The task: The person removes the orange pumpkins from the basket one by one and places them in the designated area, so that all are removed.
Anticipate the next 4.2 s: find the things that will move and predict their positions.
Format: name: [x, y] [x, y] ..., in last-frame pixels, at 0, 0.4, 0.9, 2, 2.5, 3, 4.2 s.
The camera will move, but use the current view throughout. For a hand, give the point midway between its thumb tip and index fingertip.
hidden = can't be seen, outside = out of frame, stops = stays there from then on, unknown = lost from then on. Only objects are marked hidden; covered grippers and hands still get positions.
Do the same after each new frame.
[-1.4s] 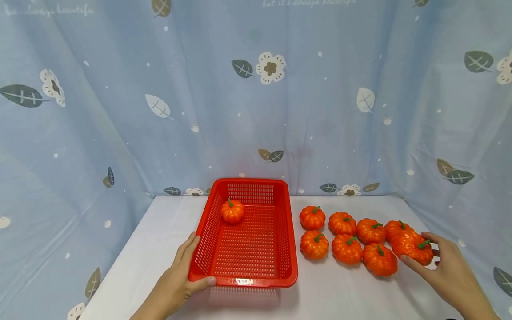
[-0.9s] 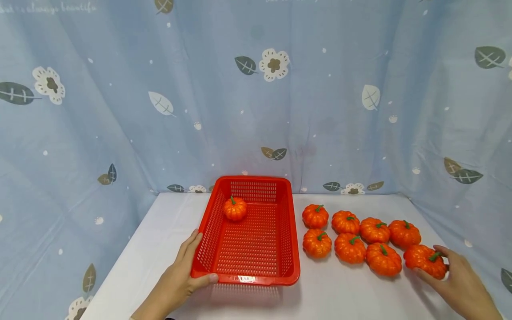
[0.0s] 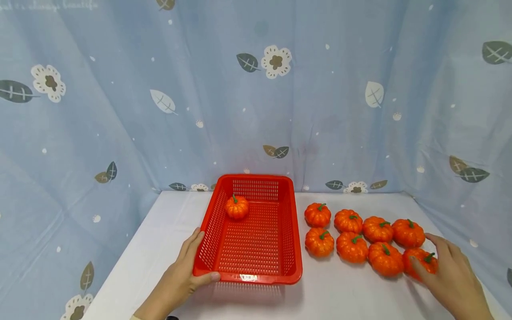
right hand: [420, 251] [342, 235] [284, 222] [244, 173] [231, 192] [231, 208] [231, 206]

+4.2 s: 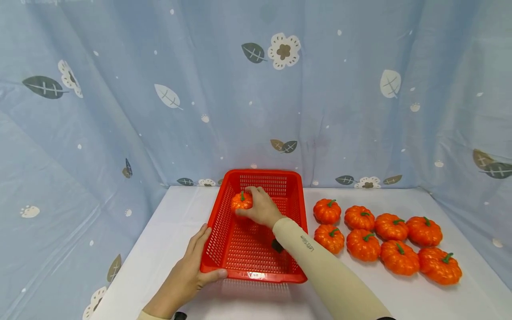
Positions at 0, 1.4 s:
small orange pumpkin: [242, 204] [329, 237]
right hand: [238, 203] [324, 237]

